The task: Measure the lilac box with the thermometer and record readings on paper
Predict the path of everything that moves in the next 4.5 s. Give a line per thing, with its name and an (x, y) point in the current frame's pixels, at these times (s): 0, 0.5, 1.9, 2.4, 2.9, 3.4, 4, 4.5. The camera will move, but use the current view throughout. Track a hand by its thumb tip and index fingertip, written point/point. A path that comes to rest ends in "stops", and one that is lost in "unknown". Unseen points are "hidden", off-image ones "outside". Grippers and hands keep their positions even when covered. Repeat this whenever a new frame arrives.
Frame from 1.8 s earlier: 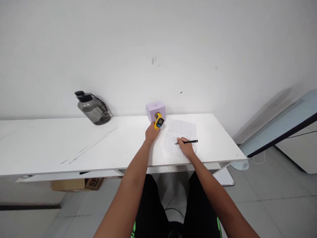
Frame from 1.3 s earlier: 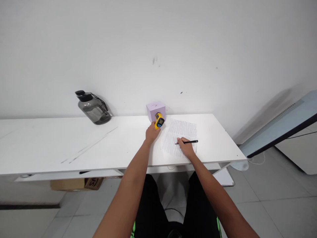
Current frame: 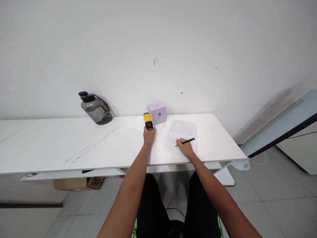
yellow infrared thermometer: (148, 122) (148, 122) (148, 122) (149, 122) (148, 122) (150, 122) (165, 125) (160, 122)
left hand: (154, 128)/(151, 127) (154, 128)/(151, 128) (154, 128)/(151, 127) (154, 128)/(151, 128) (154, 128)/(151, 128) (155, 128)/(151, 126) (162, 131)/(162, 124) (159, 128)/(156, 121)

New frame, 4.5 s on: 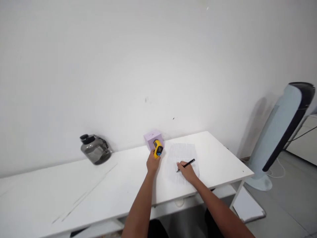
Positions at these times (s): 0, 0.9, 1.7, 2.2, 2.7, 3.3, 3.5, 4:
yellow infrared thermometer: (158, 149) (149, 147) stops
black pen: (186, 165) (198, 150) (194, 148) (183, 164) (195, 155) (188, 169) (184, 173) (195, 187)
printed sheet of paper: (181, 163) (181, 163) (181, 163) (181, 163) (177, 160) (172, 173) (173, 184) (181, 168)
left hand: (157, 156)/(154, 149) (155, 152)/(152, 151) (156, 151)/(152, 150) (158, 153)/(143, 149) (184, 200)/(179, 174) (165, 187)/(161, 181) (173, 203)/(177, 197) (187, 179)/(187, 171)
right hand: (176, 163)/(179, 170) (193, 142)/(194, 148) (188, 142)/(187, 145) (173, 164)/(173, 160) (187, 146)/(185, 146) (180, 166)/(181, 155) (177, 173)/(177, 162) (185, 169)/(179, 164)

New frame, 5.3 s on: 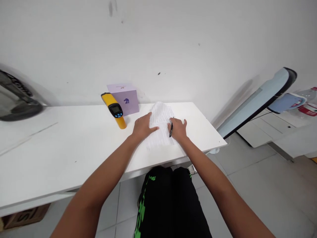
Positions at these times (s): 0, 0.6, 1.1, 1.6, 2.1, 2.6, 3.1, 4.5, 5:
left hand: (158, 128)/(151, 113) (156, 127)/(152, 121) stops
right hand: (170, 124)/(168, 120) (161, 128)/(160, 128) (160, 128)/(161, 136) (160, 129)/(161, 136) (160, 128)/(162, 136) stops

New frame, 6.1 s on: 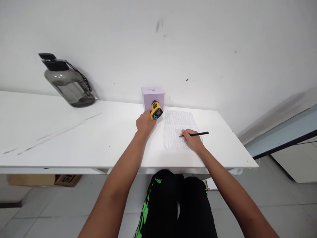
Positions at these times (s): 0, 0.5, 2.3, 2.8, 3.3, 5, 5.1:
yellow infrared thermometer: (156, 111) (155, 111) hidden (151, 105) stops

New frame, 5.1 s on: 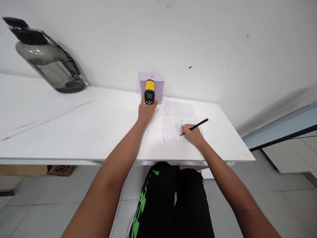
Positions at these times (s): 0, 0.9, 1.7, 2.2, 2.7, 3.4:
yellow infrared thermometer: (150, 93) hidden (153, 99) (153, 96) (151, 95) (148, 93)

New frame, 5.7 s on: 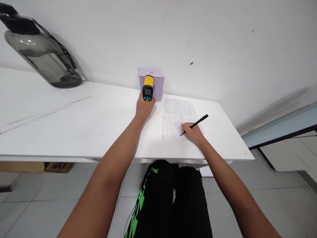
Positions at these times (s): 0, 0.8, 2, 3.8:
yellow infrared thermometer: (148, 89) (154, 98) (149, 92) (143, 89)
left hand: (154, 98)/(150, 95) (149, 104)/(149, 101) (149, 101)/(146, 95) (149, 97)/(144, 93)

